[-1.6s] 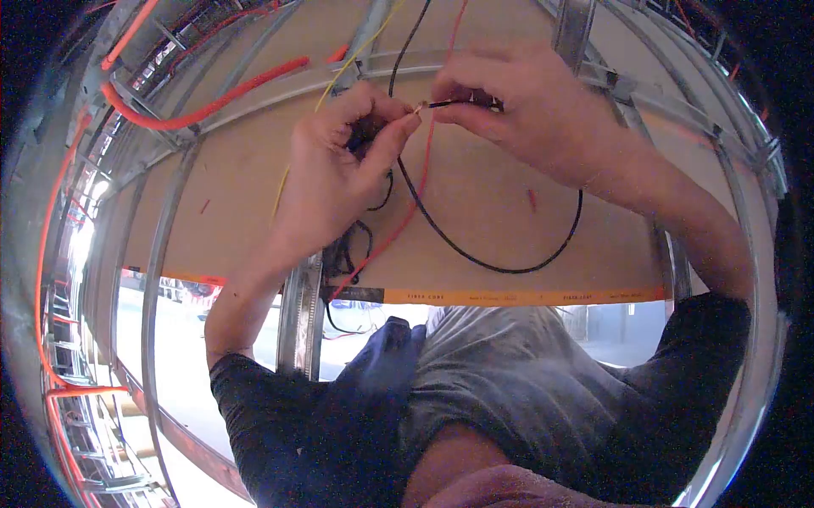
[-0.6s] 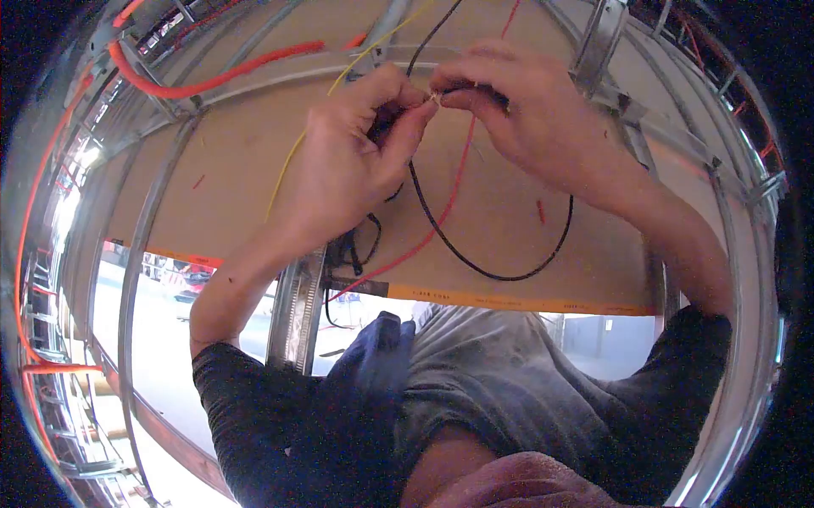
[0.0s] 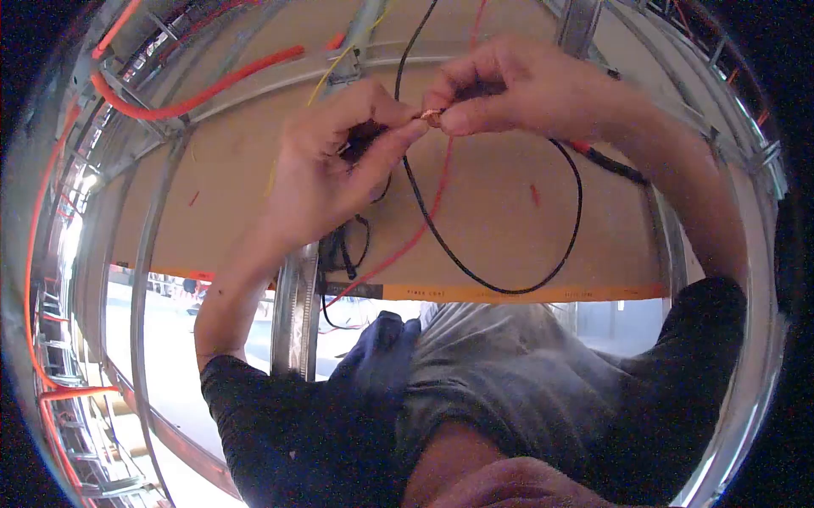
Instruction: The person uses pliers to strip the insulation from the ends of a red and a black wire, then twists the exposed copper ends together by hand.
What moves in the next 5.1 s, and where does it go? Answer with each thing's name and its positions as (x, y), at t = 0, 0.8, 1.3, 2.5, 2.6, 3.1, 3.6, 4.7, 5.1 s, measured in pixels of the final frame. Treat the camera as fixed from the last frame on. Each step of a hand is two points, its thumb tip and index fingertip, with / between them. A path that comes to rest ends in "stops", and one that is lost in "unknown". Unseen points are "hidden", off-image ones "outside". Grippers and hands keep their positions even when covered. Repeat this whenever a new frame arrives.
black wire with stripped copper end: (490, 287) (488, 259) (488, 259) (496, 268) (496, 263) (479, 256) (480, 252) (475, 271) (486, 278)
pliers with red and black handles: (588, 151) (588, 151) (588, 151) (627, 104) (599, 136) (517, 157) (510, 157) (558, 154) (541, 86)
left hand: (412, 129)/(405, 128) (409, 119)/(407, 117) (406, 127)/(405, 123) (411, 113)/(403, 115) (410, 116)/(402, 113) (401, 117)/(391, 117) (403, 113)/(395, 116) (397, 118)/(389, 123) (404, 121)/(397, 124)
right hand: (446, 131)/(435, 121) (467, 120)/(434, 100) (450, 118)/(427, 99) (633, 153)/(610, 144) (604, 191)/(588, 180) (546, 207)/(539, 205) (533, 202)/(534, 197) (591, 198)/(581, 192) (603, 100)/(552, 51)

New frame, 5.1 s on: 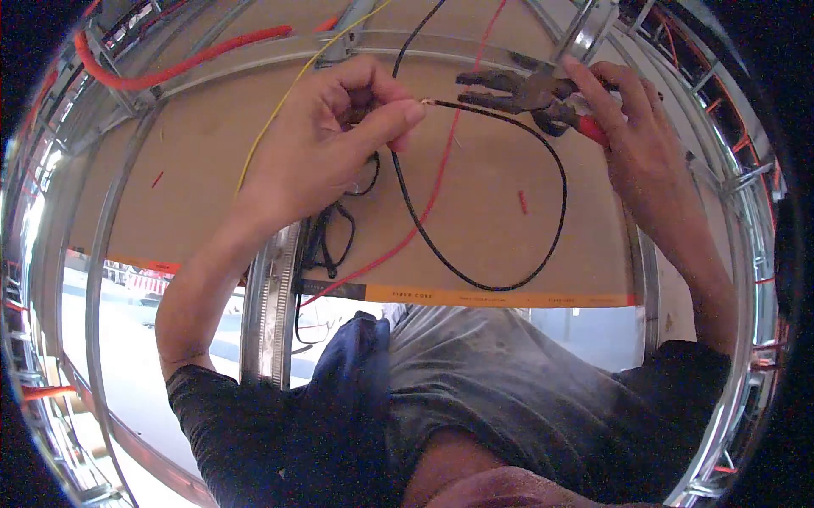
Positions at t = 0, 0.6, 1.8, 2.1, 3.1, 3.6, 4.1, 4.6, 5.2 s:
black wire with stripped copper end: (486, 287) (484, 287) (463, 357) (467, 367) (475, 340) (483, 377) (486, 383) (528, 347) (549, 328)
pliers with red and black handles: (553, 102) (527, 110) (506, 151) (513, 162) (520, 154) (528, 179) (533, 189) (533, 101) (525, 66)
left hand: (416, 115)/(405, 117) (415, 115)/(406, 117) (410, 126)/(392, 130) (413, 133)/(395, 138) (414, 124)/(400, 127) (410, 126)/(396, 127) (414, 117)/(400, 112) (417, 73)/(406, 79) (413, 50)/(402, 61)
right hand: (607, 123)/(571, 70) (574, 121)/(540, 69) (538, 179)/(522, 159) (533, 189)/(530, 187) (545, 191)/(539, 180) (546, 210)/(531, 230) (570, 207)/(533, 255) (573, 124)/(547, 78) (559, 83)/(538, 31)

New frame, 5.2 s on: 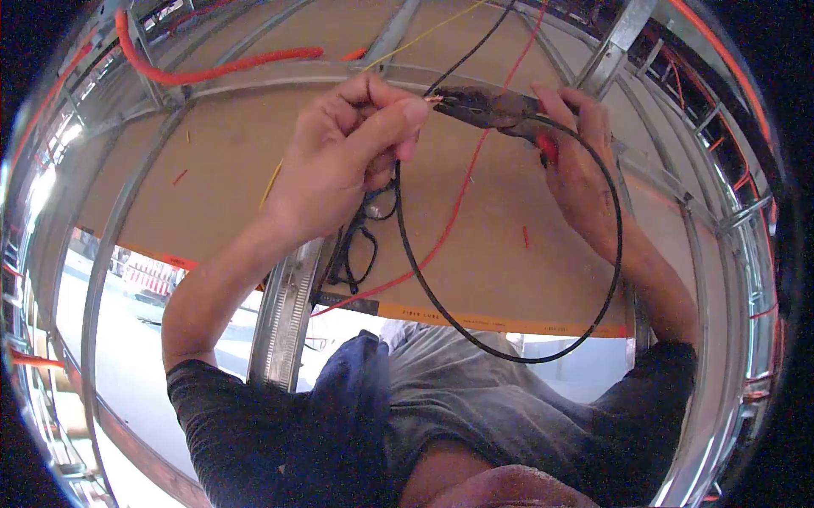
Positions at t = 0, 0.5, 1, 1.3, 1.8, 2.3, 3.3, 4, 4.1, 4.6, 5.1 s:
black wire with stripped copper end: (515, 359) (515, 353) (501, 326) (483, 344) (469, 345) (465, 355) (445, 374) (423, 378) (414, 379) (382, 345) (283, 384)
pliers with red and black handles: (521, 119) (518, 121) (503, 174) (533, 162) (529, 172) (528, 174) (536, 150) (513, 154) (514, 156) (499, 149) (469, 139)
left hand: (417, 110)/(408, 117) (410, 108)/(404, 118) (415, 124)/(403, 129) (422, 134)/(411, 133) (428, 153)/(416, 154) (427, 158)/(418, 158) (421, 185)/(414, 184) (425, 168)/(407, 143) (426, 169)/(403, 153) (455, 188)/(404, 140) (422, 181)/(394, 116)
right hand: (553, 136)/(535, 88) (545, 136)/(530, 96) (519, 201)/(518, 197) (555, 181)/(545, 160) (551, 202)/(548, 188) (549, 204)/(548, 189) (532, 195)/(523, 193) (471, 224)/(472, 182) (472, 222)/(473, 181) (433, 234)/(445, 197) (419, 229)/(429, 157)

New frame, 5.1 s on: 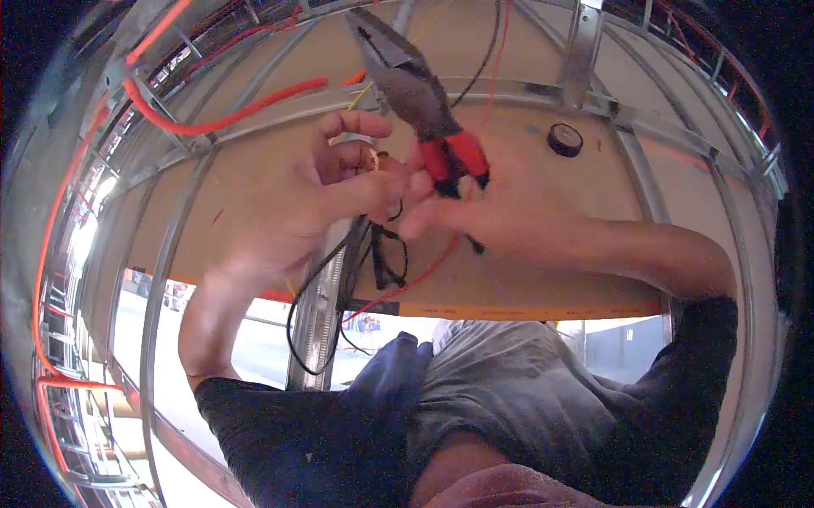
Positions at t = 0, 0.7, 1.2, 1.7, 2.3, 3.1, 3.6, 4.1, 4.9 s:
black wire with stripped copper end: (303, 366) (291, 370) (307, 346) (318, 321) (326, 312) (343, 310) (342, 307) (337, 316) (338, 320)
pliers with red and black handles: (439, 133) (414, 112) (450, 111) (458, 117) (493, 133) (454, 139) (470, 144) (463, 104) (449, 120)
left hand: (400, 179)/(378, 128) (330, 201)/(344, 126) (325, 176)/(336, 165) (326, 184)/(338, 165) (367, 164)/(357, 162) (341, 176)/(342, 160) (338, 183)/(335, 175) (318, 182)/(322, 173) (310, 179)/(318, 180)
right hand: (405, 221)/(412, 158) (381, 177)/(389, 153) (408, 176)/(415, 145) (412, 179)/(422, 146) (428, 187)/(434, 166) (449, 179)/(437, 158) (505, 156)/(475, 135) (506, 100)/(466, 80) (483, 112)/(451, 97)

